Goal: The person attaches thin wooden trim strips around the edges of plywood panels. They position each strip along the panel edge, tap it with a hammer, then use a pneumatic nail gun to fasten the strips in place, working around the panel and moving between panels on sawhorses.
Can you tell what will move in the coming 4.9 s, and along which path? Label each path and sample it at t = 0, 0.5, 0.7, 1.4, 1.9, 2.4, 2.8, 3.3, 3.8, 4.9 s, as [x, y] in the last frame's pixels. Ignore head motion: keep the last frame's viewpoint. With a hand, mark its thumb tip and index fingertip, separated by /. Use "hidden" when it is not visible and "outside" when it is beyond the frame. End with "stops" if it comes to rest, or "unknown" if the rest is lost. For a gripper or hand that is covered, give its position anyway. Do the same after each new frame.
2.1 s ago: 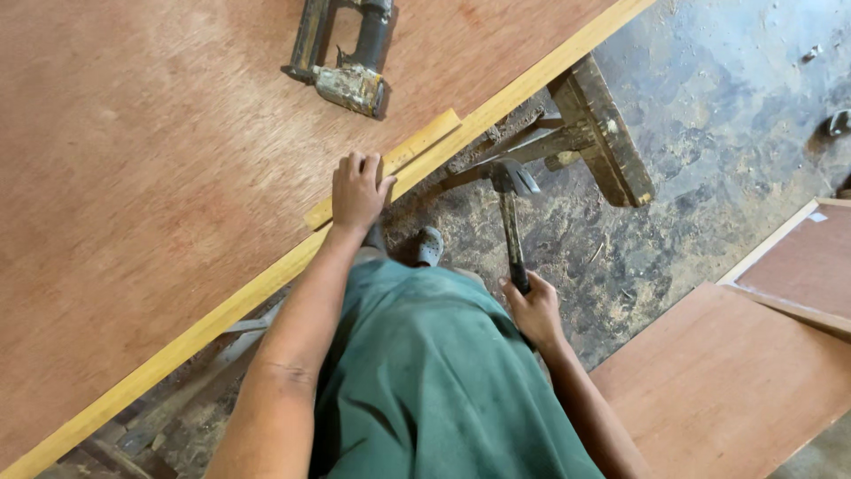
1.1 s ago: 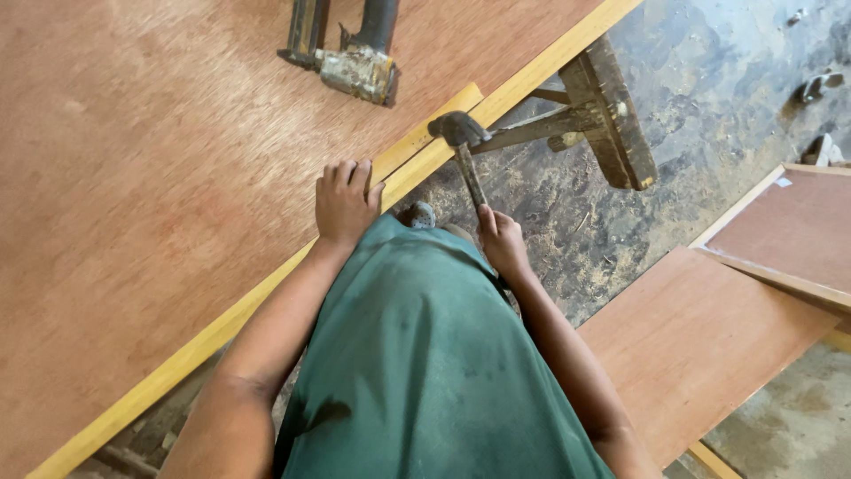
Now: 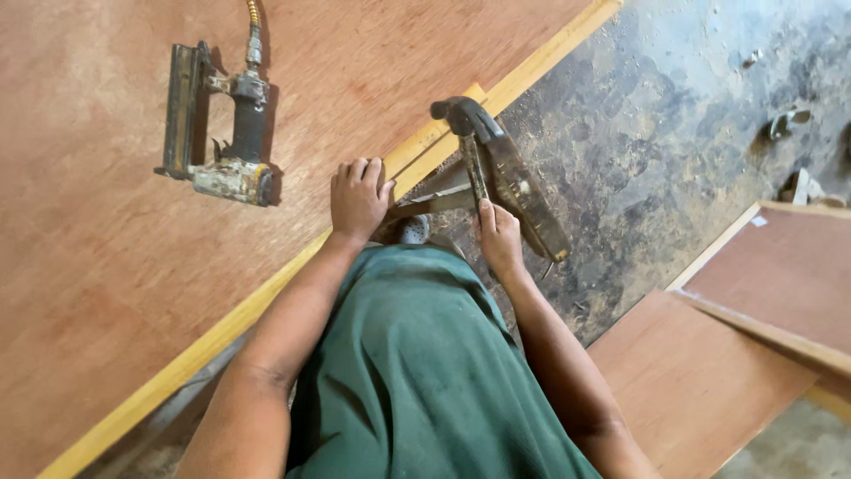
claw hammer with black grip: [475, 170] [457, 153] [414, 129] [340, 26] stops
pneumatic nail gun: [222, 136] [222, 136] [222, 136] [212, 133] [354, 74] [596, 30] [614, 129] [614, 77] outside [368, 126]
short wooden block: [415, 145] [374, 172] [299, 223] [78, 299] [74, 326] [74, 326] [74, 326] hidden hidden hidden
left hand: [391, 185]/[377, 163] [351, 201]/[337, 185] [281, 270]/[255, 256] [104, 367]/[77, 370] [284, 286]/[237, 289] [416, 297]/[384, 287] [469, 296]/[446, 288] [507, 225]/[491, 218] [534, 69]/[492, 55] [396, 155]/[382, 187]
right hand: [483, 198]/[477, 225] [469, 185]/[473, 187] [430, 145]/[445, 158] [255, 134]/[197, 126] [388, 87]/[336, 37] [619, 46]/outside [639, 127]/[595, 101] [635, 83]/[602, 57] [613, 8]/[601, 2] [373, 139]/[378, 134]

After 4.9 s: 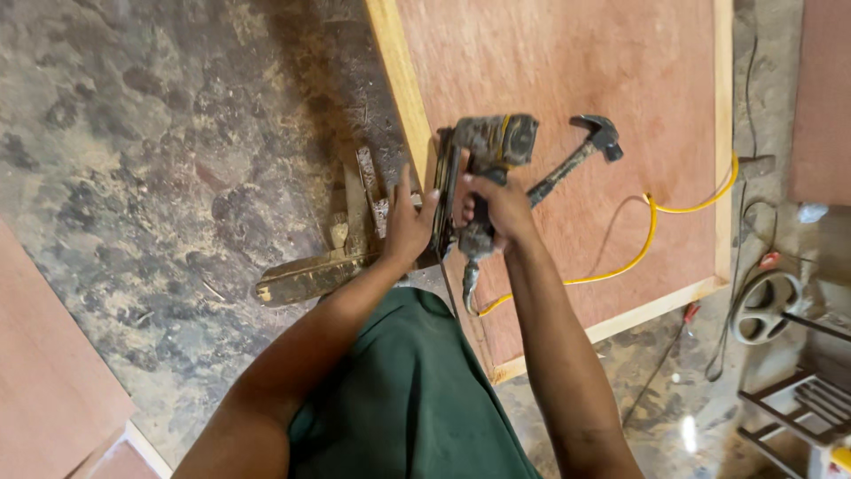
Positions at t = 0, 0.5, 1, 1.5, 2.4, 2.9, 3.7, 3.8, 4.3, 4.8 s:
pneumatic nail gun: [481, 180] [476, 135] [477, 132] [486, 174] [494, 240] [499, 270] [508, 312] [510, 318] [515, 340] [522, 367]
left hand: [433, 195]/[406, 167] [444, 184]/[410, 155] [442, 182]/[414, 155] [453, 215]/[419, 185] [464, 272]/[431, 238] [466, 298]/[437, 262] [475, 332]/[449, 290] [472, 339]/[449, 299] [478, 359]/[454, 321] [485, 383]/[460, 346]
right hand: [467, 179]/[468, 186] [466, 131]/[470, 138] [466, 131]/[470, 138] [475, 176]/[480, 182] [486, 240]/[484, 243] [491, 272]/[493, 273] [499, 315]/[498, 314] [500, 321]/[500, 320] [504, 346]/[502, 343] [512, 373]/[509, 371]

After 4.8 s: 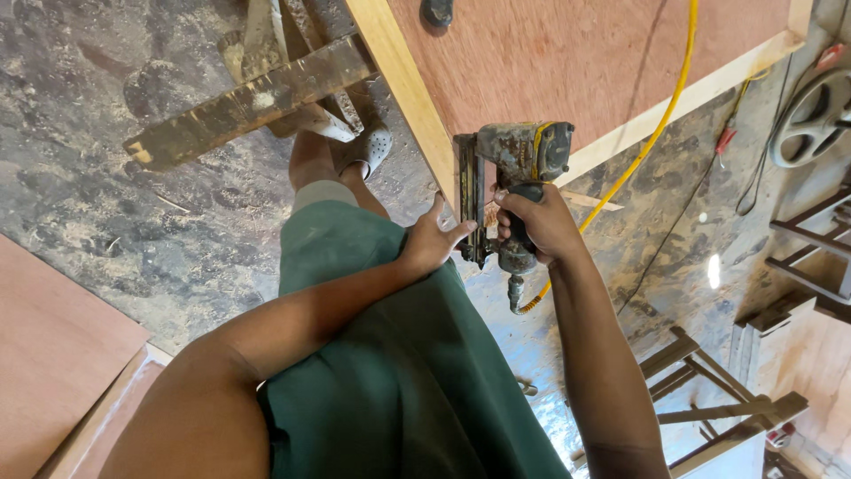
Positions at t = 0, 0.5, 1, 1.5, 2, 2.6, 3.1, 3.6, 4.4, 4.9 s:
pneumatic nail gun: [511, 186] [518, 208] [521, 228] [519, 227] [512, 205] [520, 191] [501, 159] [524, 157] [567, 143] [570, 125]
left hand: [473, 224]/[440, 192] [476, 242]/[447, 215] [441, 134]/[417, 115] [446, 127]/[422, 108] [446, 128]/[417, 109] [434, 124]/[409, 115] [470, 211]/[465, 203] [480, 218]/[466, 187] [461, 178]/[444, 148] [402, 173]/[400, 128]
right hand: [497, 196]/[495, 197] [504, 217]/[508, 217] [502, 238]/[505, 228] [497, 240]/[500, 229] [492, 228]/[492, 210] [514, 219]/[514, 207] [497, 190]/[490, 177] [523, 182]/[520, 181] [548, 127]/[536, 116] [576, 93]/[566, 89]

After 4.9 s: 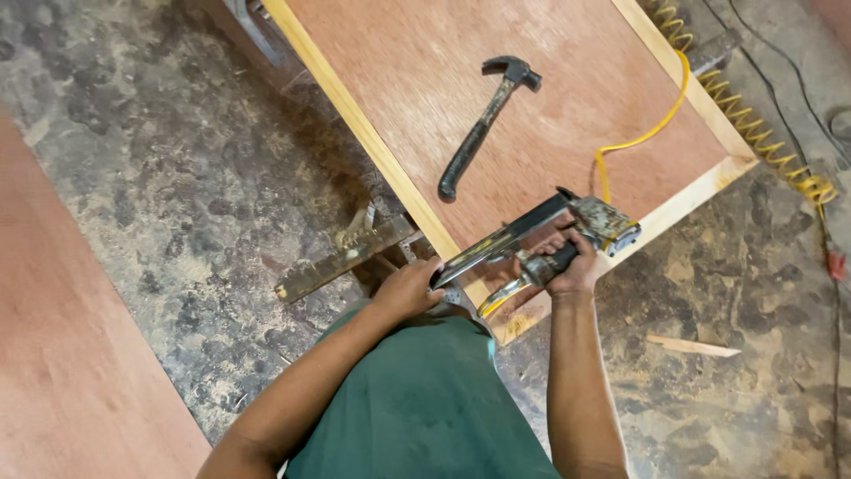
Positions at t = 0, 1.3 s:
pneumatic nail gun: [552, 241] [511, 196]
left hand: [444, 298]/[440, 267] [172, 323]/[166, 309]
right hand: [572, 227]/[562, 225] [379, 188]/[424, 163]

